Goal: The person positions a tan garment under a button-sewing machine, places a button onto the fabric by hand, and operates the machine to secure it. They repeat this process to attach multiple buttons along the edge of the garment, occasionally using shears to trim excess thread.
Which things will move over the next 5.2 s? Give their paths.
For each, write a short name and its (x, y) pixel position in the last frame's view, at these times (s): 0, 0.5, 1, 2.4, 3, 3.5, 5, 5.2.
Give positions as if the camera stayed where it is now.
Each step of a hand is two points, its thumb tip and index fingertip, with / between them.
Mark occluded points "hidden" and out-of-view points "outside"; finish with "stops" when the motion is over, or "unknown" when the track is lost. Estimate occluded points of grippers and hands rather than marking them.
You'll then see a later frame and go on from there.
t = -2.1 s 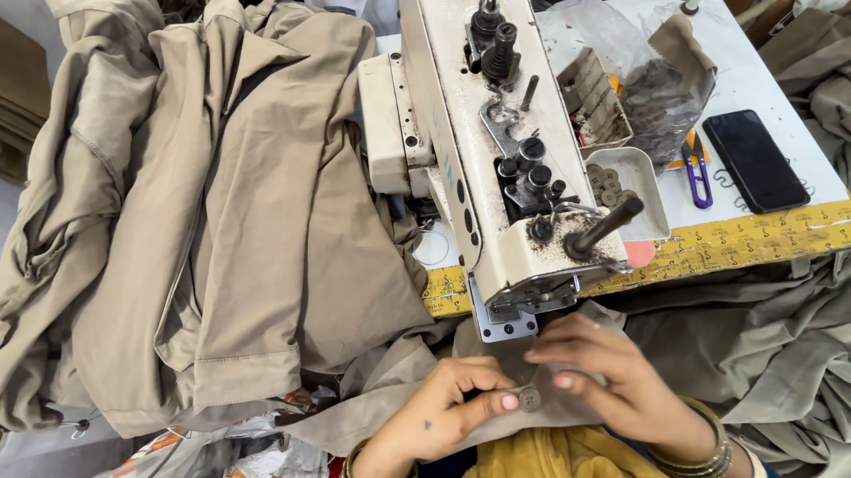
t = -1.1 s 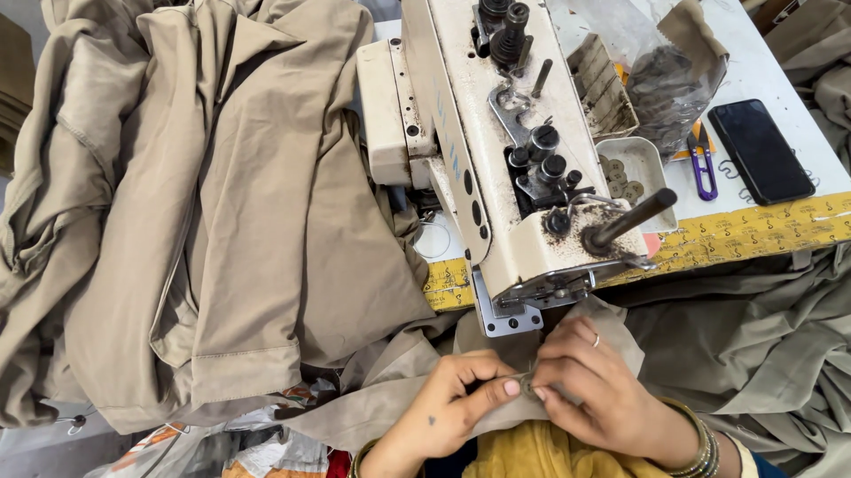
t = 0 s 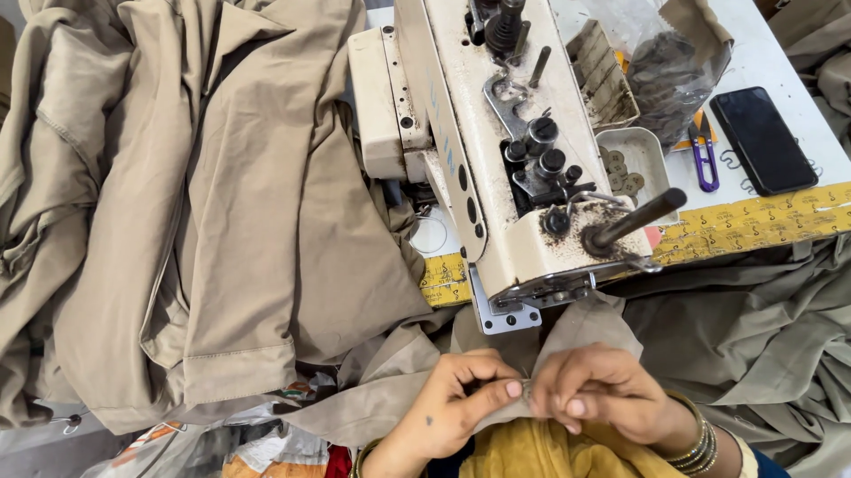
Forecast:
tan garment: (492, 385) (511, 377) (499, 383) (515, 365) (510, 372) (505, 373) stops
purple thread snips: (703, 154) (703, 154) (703, 154) (769, 198) (554, 371) stops
left hand: (518, 392)/(520, 394) (493, 395)/(496, 396) (507, 390)/(508, 396) (496, 382)/(497, 384) (505, 385)/(508, 389) stops
right hand: (577, 403)/(572, 411) (670, 322)/(668, 298) (532, 399)/(523, 383) (743, 204)/(768, 182) (544, 395)/(552, 350) (543, 388)/(556, 352) stops

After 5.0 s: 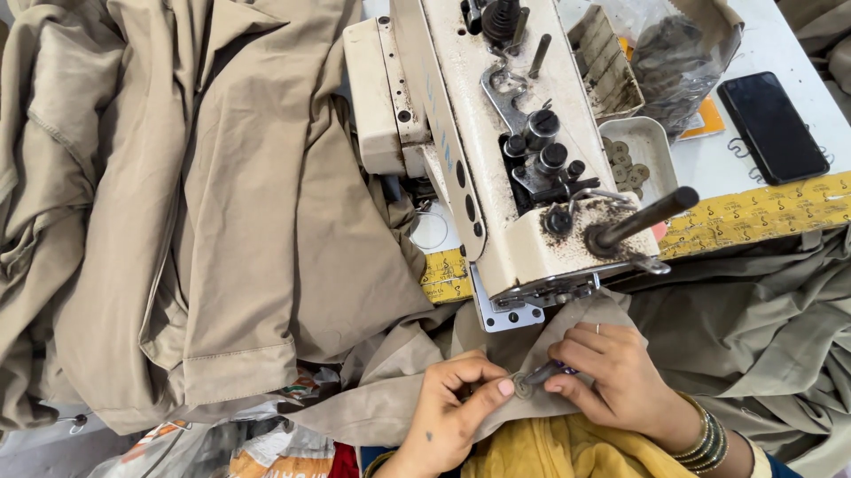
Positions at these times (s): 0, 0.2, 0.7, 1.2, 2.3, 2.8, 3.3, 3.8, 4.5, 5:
tan garment: (505, 378) (506, 378) (508, 379) (538, 369) (510, 373) (510, 373) (510, 373) (510, 373) (497, 374) (510, 349)
purple thread snips: (548, 372) (550, 372) (561, 363) (745, 153) (717, 168) stops
left hand: (510, 388)/(510, 392) (511, 388)/(509, 393) (508, 388)/(508, 393) (498, 370)/(489, 368) (462, 304)/(454, 290) (469, 267)/(460, 257) (464, 261)/(459, 255) (468, 261)/(461, 255) (515, 437)/(511, 428) (403, 319)/(399, 333)
right hand: (543, 387)/(553, 358) (545, 390)/(554, 358) (563, 377)/(564, 349) (726, 169)/(756, 148) (610, 245)/(595, 215) (521, 321)/(526, 311) (524, 311)/(525, 301) (531, 305)/(527, 293) (561, 409)/(536, 384) (591, 292)/(584, 298)

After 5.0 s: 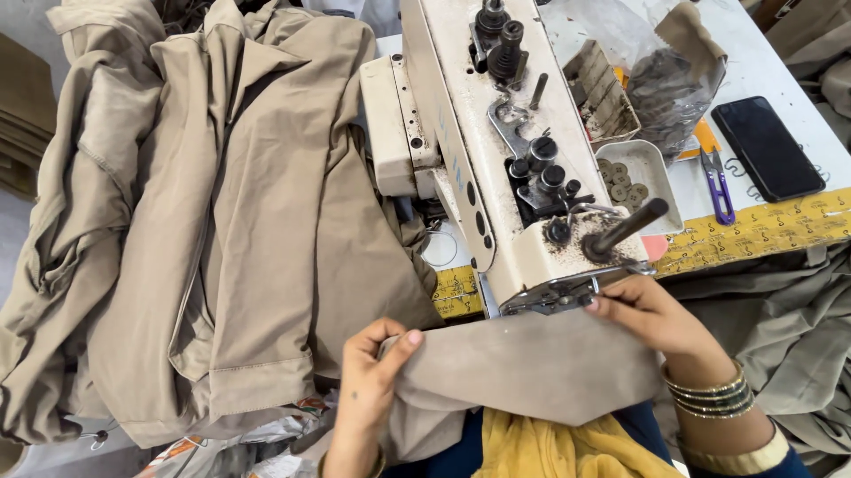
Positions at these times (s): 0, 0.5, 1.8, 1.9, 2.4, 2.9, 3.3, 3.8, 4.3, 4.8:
tan garment: (519, 365) (514, 351) (510, 350) (510, 350) (518, 376) (518, 376) (518, 376) (518, 376) (518, 376) (514, 387)
left hand: (414, 336)/(409, 349) (423, 310)/(419, 324) (402, 298)/(410, 323) (408, 302)/(413, 326) (466, 326)/(458, 317) (476, 294)/(466, 281) (476, 281)/(468, 276) (470, 274)/(464, 275) (473, 278)/(466, 278) (475, 352)/(448, 347)
right hand: (598, 309)/(591, 315) (606, 288)/(594, 280) (593, 285)/(582, 268) (595, 286)/(585, 270) (595, 277)/(590, 231) (582, 294)/(588, 265) (522, 332)/(528, 317) (518, 316)/(516, 303) (523, 320)/(521, 299) (551, 358)/(550, 352)

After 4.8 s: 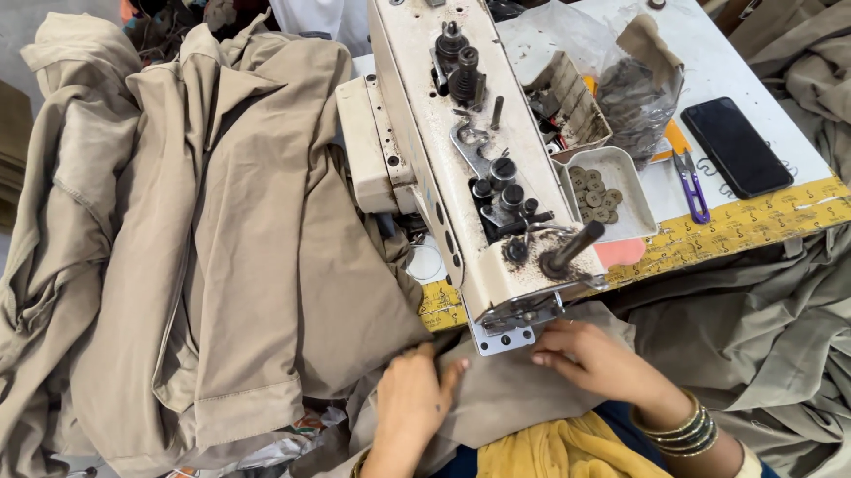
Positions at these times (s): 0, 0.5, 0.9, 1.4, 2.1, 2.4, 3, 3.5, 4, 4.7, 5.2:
tan garment: (503, 394) (519, 401) (513, 408) (497, 359) (488, 353) (488, 354) (488, 357) (514, 378) (497, 380) stops
olive-brown button: hidden (474, 408) (331, 395) (344, 366) (354, 345) (352, 348) hidden hidden (377, 353) stops
left hand: (464, 361)/(437, 358) (404, 430)/(407, 417) (514, 421)/(495, 376) (446, 323)/(430, 346) (442, 317)/(427, 337) (432, 315)/(426, 334) (419, 311)/(421, 333) (462, 390)/(432, 410) (455, 348)/(443, 326) (458, 291)/(448, 293) (456, 282)/(449, 280)
right hand: (540, 362)/(539, 356) (578, 363)/(589, 359) (619, 424)/(626, 414) (565, 305)/(556, 303) (564, 283)/(559, 255) (566, 291)/(559, 255) (560, 296)/(549, 285) (577, 354)/(584, 353) (583, 266)/(577, 234) (508, 338)/(508, 324) (505, 321)/(506, 308)

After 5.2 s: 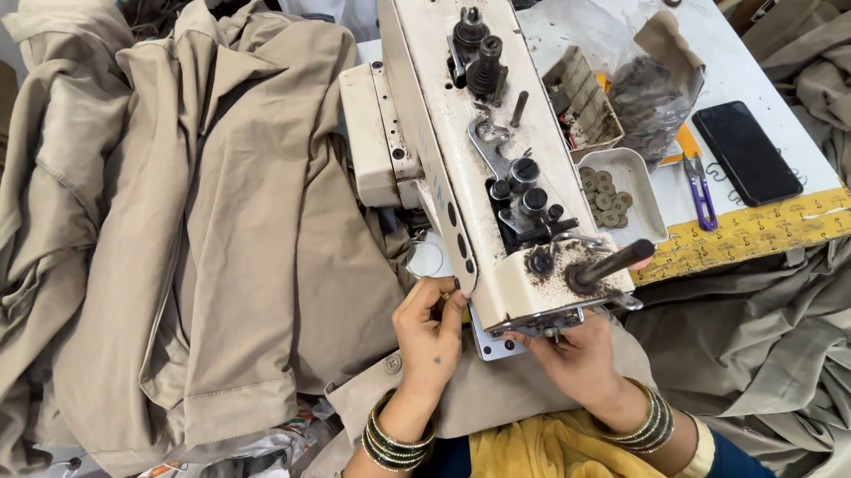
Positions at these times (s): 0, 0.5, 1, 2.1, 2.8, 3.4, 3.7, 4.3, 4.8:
tan garment: (495, 394) (495, 394) (511, 419) (509, 363) (502, 360) (498, 361) (499, 363) (511, 375) (505, 388)
olive-brown button: (394, 362) (400, 413) (406, 459) hidden hidden hidden hidden (330, 399) (330, 399)
olive-brown button: hidden hidden hidden (413, 333) (412, 332) (411, 332) (410, 334) (387, 351) (367, 366)
left hand: (464, 289)/(456, 287) (456, 338)/(443, 346) (519, 466)/(502, 464) (353, 337)/(343, 352) (344, 333)/(339, 347) (325, 324)/(330, 335) (324, 321)/(329, 334) (477, 359)/(462, 348) (482, 344)/(468, 335)
right hand: (513, 332)/(514, 319) (511, 333)/(512, 321) (538, 441)/(527, 418) (585, 291)/(573, 281) (588, 288)/(577, 262) (581, 292)/(570, 269) (580, 293)/(568, 278) (568, 340)/(554, 327) (574, 278)/(575, 238)

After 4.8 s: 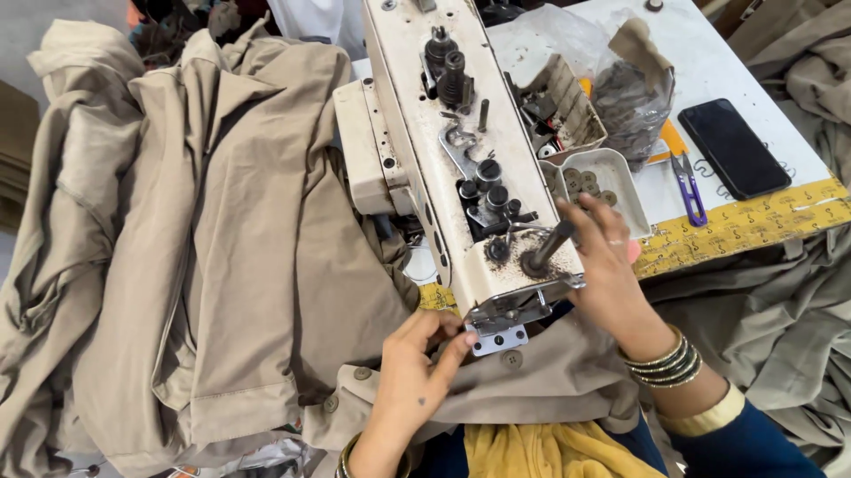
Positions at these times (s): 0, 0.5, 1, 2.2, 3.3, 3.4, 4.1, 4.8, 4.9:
tan garment: (512, 385) (512, 385) (512, 385) (493, 404) (521, 405) (517, 391) (514, 362) (511, 354) (511, 353)
olive-brown button: (362, 373) (362, 373) (362, 373) (336, 424) hidden hidden hidden hidden hidden
left hand: (469, 336)/(456, 328) (451, 293)/(441, 288) (448, 285)/(442, 277) (478, 406)/(476, 398) (492, 429)/(483, 429) (447, 378)/(442, 390) (446, 308)/(437, 327) (424, 301)/(421, 328) (419, 299)/(421, 326)
right hand: (559, 272)/(556, 233) (510, 341)/(512, 325) (503, 324)/(508, 305) (517, 394)/(506, 371) (568, 381)/(576, 365) (564, 342)/(572, 334) (576, 293)/(561, 283) (567, 272)/(562, 245) (565, 278)/(558, 250)

